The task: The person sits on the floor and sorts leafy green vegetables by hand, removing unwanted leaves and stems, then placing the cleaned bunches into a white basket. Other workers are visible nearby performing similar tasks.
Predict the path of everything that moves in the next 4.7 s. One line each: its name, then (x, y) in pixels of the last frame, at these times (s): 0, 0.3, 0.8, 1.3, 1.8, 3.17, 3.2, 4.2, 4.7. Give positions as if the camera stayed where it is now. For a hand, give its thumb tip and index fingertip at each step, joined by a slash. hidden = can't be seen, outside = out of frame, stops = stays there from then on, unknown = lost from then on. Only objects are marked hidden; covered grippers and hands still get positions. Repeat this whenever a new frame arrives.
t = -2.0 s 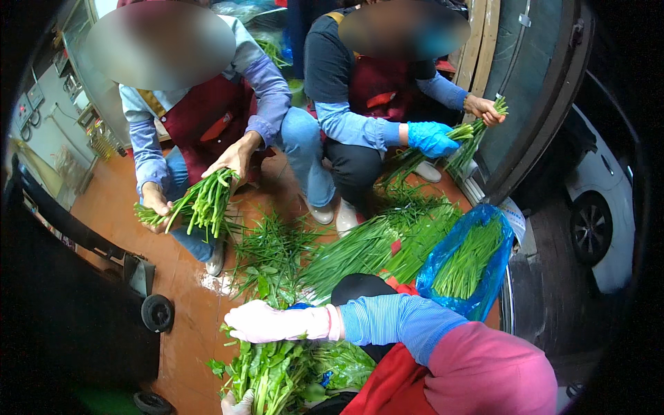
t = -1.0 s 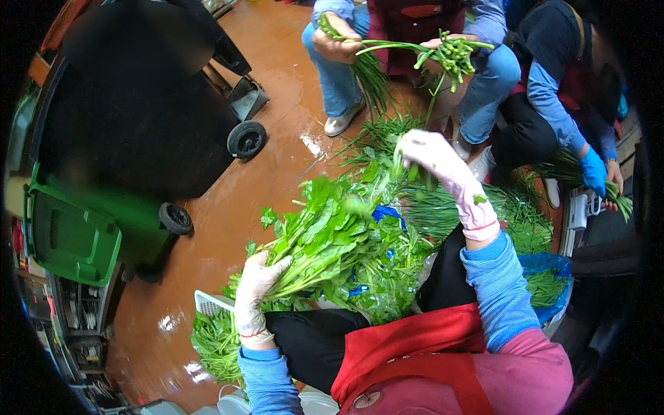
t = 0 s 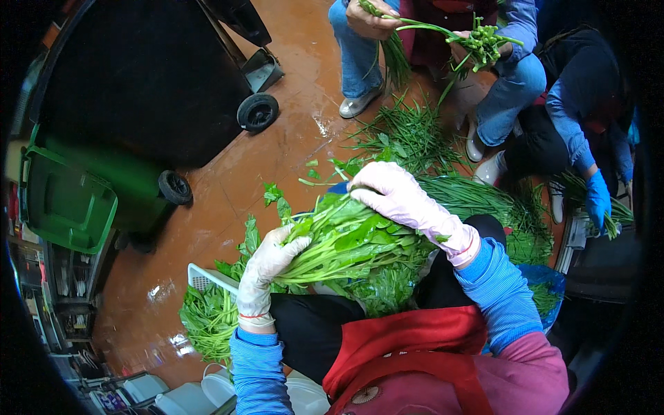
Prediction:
bunch of leafy greens: (342, 244) (322, 238) (329, 240) (339, 233) (328, 224) (377, 269) (373, 271) (279, 210) (291, 225)
left hand: (308, 237)/(312, 229) (302, 223)/(304, 222) (307, 227)/(307, 218) (315, 231)/(308, 220) (286, 229)/(278, 217) (305, 240)/(302, 225) (300, 236)/(295, 226) (260, 216)/(274, 176) (253, 200)/(281, 180)
right hand: (358, 195)/(357, 186) (344, 220)/(342, 209) (343, 220)/(343, 203) (361, 177)/(366, 174) (438, 125)/(432, 125) (345, 242)/(355, 231) (346, 238)/(357, 228) (373, 191)/(364, 175) (342, 223)/(338, 217)

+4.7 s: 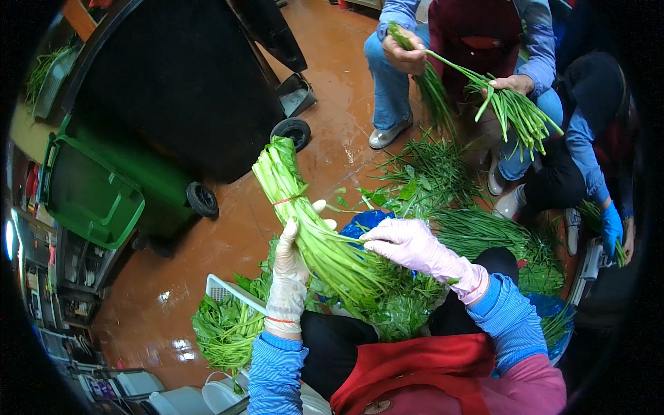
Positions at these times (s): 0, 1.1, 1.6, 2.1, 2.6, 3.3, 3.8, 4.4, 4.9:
bunch of leafy greens: (322, 247) (311, 253) (305, 252) (304, 250) (306, 259) (305, 244) (298, 247) stops
left hand: (290, 221)/(315, 204) (275, 235)/(319, 216) (272, 235)/(314, 217) (261, 219)/(278, 206) (240, 219)/(260, 205) (239, 222)/(259, 201) (240, 229)/(257, 201) (250, 234)/(282, 207) (243, 231)/(264, 204)
right hand: (370, 248)/(366, 242) (397, 217)/(407, 220) (341, 267)/(335, 245) (387, 257)/(391, 251) (364, 256)/(354, 238) (350, 259)/(351, 250) (357, 255)/(354, 253) (356, 273)/(351, 270) (352, 264)/(346, 259)

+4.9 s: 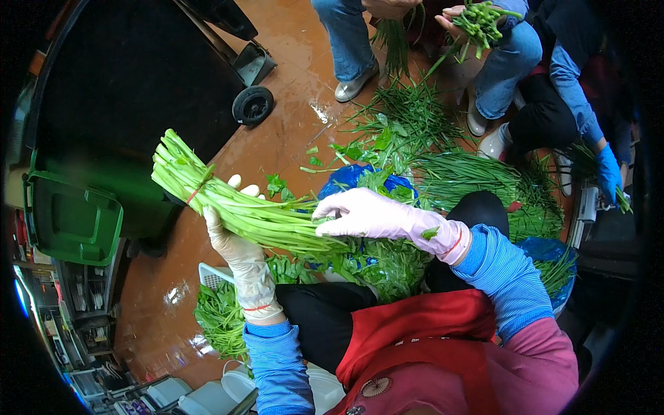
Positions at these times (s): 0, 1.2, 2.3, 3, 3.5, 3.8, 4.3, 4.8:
bunch of leafy greens: (265, 222) (269, 219) (281, 220) (284, 217) (288, 218) (283, 219) (270, 217) (289, 217)
left hand: (204, 211)/(223, 178) (193, 209)/(207, 192) (200, 207)/(217, 193) (195, 210)/(208, 193) (200, 210)/(215, 193) (199, 210)/(216, 195) (191, 212)/(206, 193) (204, 210)/(222, 197)
right hand: (326, 226)/(319, 221) (365, 192)/(356, 163) (351, 199)/(348, 193) (373, 153)/(367, 177) (340, 199)/(336, 179) (347, 206)/(349, 205) (351, 210)/(361, 206) (352, 178)/(347, 193)

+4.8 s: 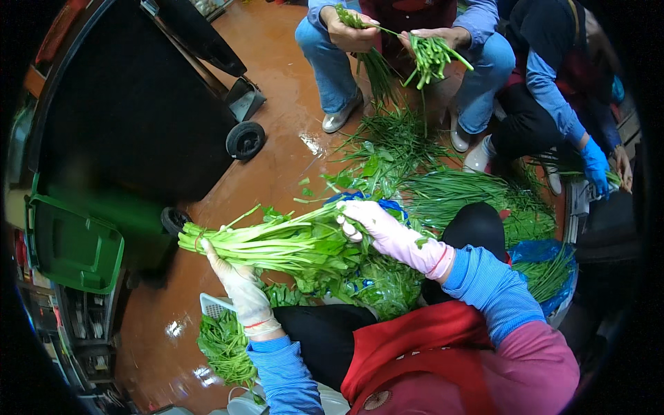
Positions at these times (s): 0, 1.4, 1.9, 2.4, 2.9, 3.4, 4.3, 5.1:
bunch of leafy greens: (285, 245) (278, 239) (290, 208) (274, 237) (279, 244) (283, 247) (303, 247) (293, 250)
left hand: (204, 240)/(221, 227) (205, 244)/(220, 228) (213, 223)/(205, 179) (231, 213)/(221, 209) (233, 215)/(217, 213) (224, 217)/(225, 214) (237, 217)/(241, 215) (218, 235)/(224, 231)
right hand: (342, 206)/(339, 220) (317, 225)/(316, 183) (323, 203)/(313, 207) (345, 193)/(342, 195) (333, 235)/(336, 227) (337, 221)/(337, 214) (342, 232)/(346, 232) (368, 236)/(379, 238)

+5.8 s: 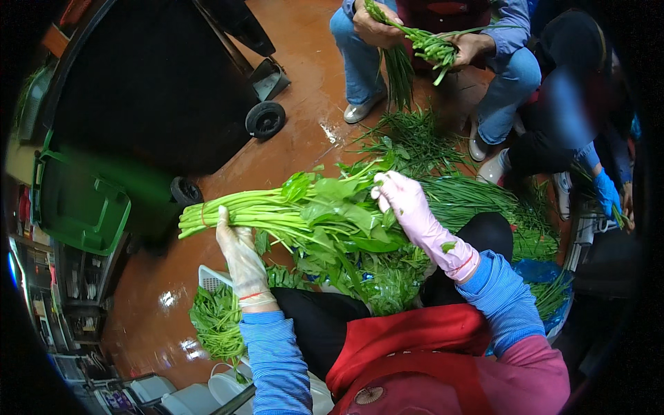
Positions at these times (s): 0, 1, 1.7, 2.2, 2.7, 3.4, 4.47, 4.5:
bunch of leafy greens: (296, 216) (286, 213) (281, 212) (278, 254) (276, 255) (271, 261) stops
left hand: (224, 209)/(231, 202) (206, 213)/(216, 204) (195, 226)/(208, 211) (192, 237)/(209, 218) (190, 239)/(205, 218) (191, 234)/(206, 211) (192, 241)/(206, 218) (191, 243)/(204, 220)
right hand: (379, 182)/(372, 184) (372, 175)/(367, 167) (400, 187)/(398, 183) (376, 203)/(367, 210) (336, 243)/(329, 224) (305, 241)/(311, 231) (348, 178)/(342, 186) (348, 180)/(340, 190)

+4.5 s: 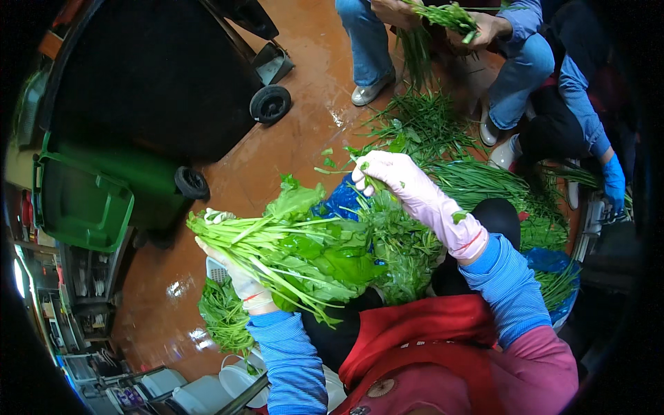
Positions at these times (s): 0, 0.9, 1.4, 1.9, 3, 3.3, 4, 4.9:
bunch of leafy greens: (285, 250) (293, 249) (288, 251) (284, 249) (279, 246) (282, 247) (293, 246) (282, 235)
left hand: (197, 234)/(211, 209) (205, 229)/(220, 207) (213, 237)/(230, 220) (211, 236)/(227, 218) (192, 244)/(202, 218) (195, 243)/(205, 216) (203, 232)/(218, 214) (194, 234)/(215, 210)
right hand: (364, 164)/(356, 175) (350, 187)/(341, 195) (364, 237)/(355, 215) (365, 227)/(365, 228) (390, 197)/(399, 204) (375, 210)/(375, 205) (347, 205)/(344, 216) (329, 271)/(335, 255)

